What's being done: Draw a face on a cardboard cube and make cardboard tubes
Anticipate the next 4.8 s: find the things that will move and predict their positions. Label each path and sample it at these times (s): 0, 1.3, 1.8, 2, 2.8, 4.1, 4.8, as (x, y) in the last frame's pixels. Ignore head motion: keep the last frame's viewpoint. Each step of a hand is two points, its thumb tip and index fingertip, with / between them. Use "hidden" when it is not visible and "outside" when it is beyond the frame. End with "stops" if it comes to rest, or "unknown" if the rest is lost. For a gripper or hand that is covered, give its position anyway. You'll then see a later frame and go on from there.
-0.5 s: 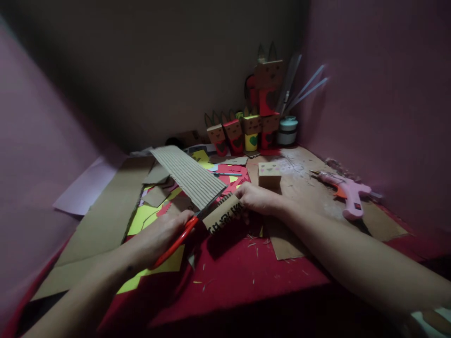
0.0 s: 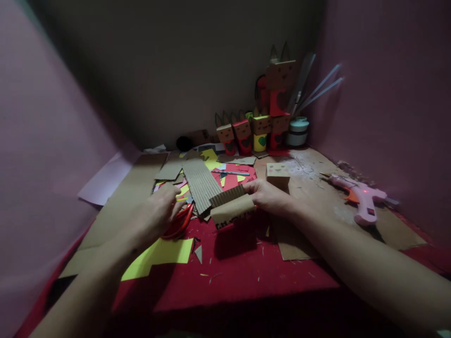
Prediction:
red and yellow handled scissors: (181, 216) (169, 216) stops
rollable cardboard tube piece: (231, 206) (234, 211) (233, 225) (236, 231) (225, 206) (242, 184) (232, 207)
left hand: (188, 203)/(189, 201) (230, 217)/(223, 211) (225, 224)/(219, 222) (221, 230)/(217, 216) (215, 207)/(203, 191) (207, 176)/(205, 163) (228, 206)/(233, 189)
right hand: (235, 210)/(225, 204) (233, 202)/(222, 195) (228, 219)/(216, 213) (235, 227)/(218, 225) (241, 206)/(244, 210) (248, 186)/(243, 179) (241, 212)/(238, 212)

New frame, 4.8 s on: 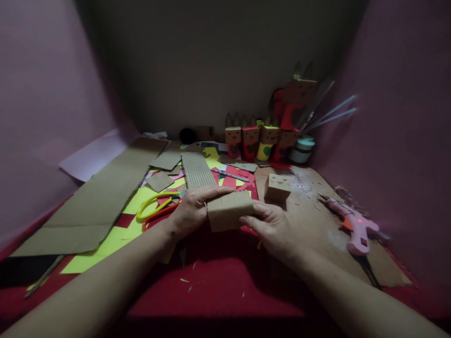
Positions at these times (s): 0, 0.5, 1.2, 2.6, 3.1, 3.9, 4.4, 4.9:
rollable cardboard tube piece: (230, 210) (226, 207) (235, 204) (243, 187) (242, 190) (243, 198) (236, 187) (228, 182)
left hand: (225, 208)/(234, 192) (227, 206)/(234, 200) (223, 198)/(231, 185) (232, 200)/(235, 205) (232, 202)/(241, 198) (233, 211)/(239, 214) (227, 198)/(230, 200) (218, 189)/(219, 189)
right hand: (239, 218)/(236, 218) (238, 219)/(233, 221) (242, 209)/(236, 202) (248, 202)/(242, 195) (243, 204)/(239, 193) (246, 202)/(242, 189) (263, 187)/(257, 187) (264, 194)/(263, 192)

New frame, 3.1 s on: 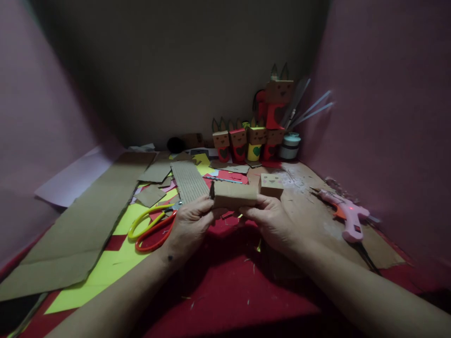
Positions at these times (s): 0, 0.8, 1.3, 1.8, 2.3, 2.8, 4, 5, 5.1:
rollable cardboard tube piece: (235, 195) (236, 204) (229, 193) (220, 189) (225, 192) (231, 201) (238, 212) (224, 191) (224, 192)
cardboard cube with drawn face: (271, 185) (271, 185) (271, 185) (271, 185) (271, 185) (271, 185) (268, 188) (258, 188) (259, 188)
left hand: (226, 209)/(235, 203) (228, 218)/(235, 220) (221, 205)/(224, 207) (210, 198)/(212, 197) (209, 202)/(216, 195) (224, 209)/(221, 217) (227, 220)/(232, 224) (222, 199)/(220, 206) (222, 199)/(221, 208)
right hand: (237, 210)/(232, 199) (239, 207)/(235, 194) (254, 190)/(249, 191) (257, 197)/(255, 194) (250, 201)/(248, 183) (232, 221)/(237, 186) (269, 196)/(263, 168) (247, 198)/(256, 165) (247, 198)/(255, 166)

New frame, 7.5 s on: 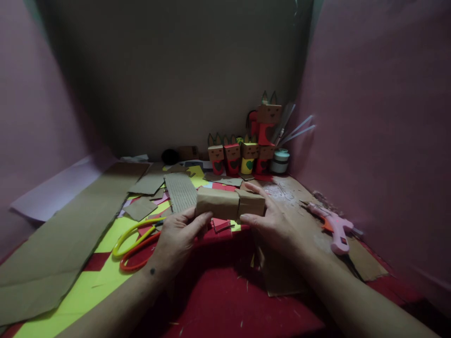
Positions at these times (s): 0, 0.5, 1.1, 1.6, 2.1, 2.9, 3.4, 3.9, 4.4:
rollable cardboard tube piece: (218, 204) (218, 204) (217, 203) (218, 204) (219, 203) (217, 203) (225, 210) (232, 214) (222, 223)
cardboard cube with drawn face: (252, 205) (252, 205) (251, 205) (252, 204) (255, 202) (266, 198) stops
left hand: (214, 213)/(214, 220) (214, 215)/(212, 222) (214, 213)/(211, 224) (214, 213)/(214, 220) (213, 215)/(213, 221) (210, 209)/(206, 217) (222, 220)/(221, 230) (226, 226)/(222, 202) (215, 208)/(216, 207)
right hand: (241, 218)/(244, 184) (240, 219)/(244, 186) (241, 218)/(245, 186) (240, 218)/(245, 186) (243, 216)/(248, 180) (249, 204)/(241, 200) (234, 212)/(235, 223) (240, 210)/(243, 220) (235, 229)/(233, 224)

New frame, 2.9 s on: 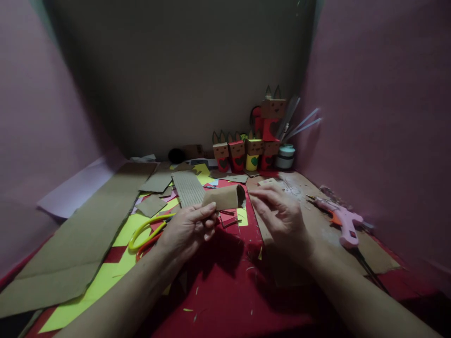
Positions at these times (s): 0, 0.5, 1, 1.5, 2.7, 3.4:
rollable cardboard tube piece: (224, 198) (232, 204) (239, 208) (229, 217) (252, 226) (263, 271)
left hand: (217, 204)/(214, 211) (230, 213)/(228, 223) (233, 219)/(228, 196) (222, 202)/(223, 202) (242, 248)/(255, 252) (232, 217)/(231, 226)
right hand: (255, 198)/(248, 194) (241, 206)/(242, 216) (247, 204)/(249, 214) (242, 222)/(240, 217) (247, 210)/(248, 198) (242, 232)/(232, 224)

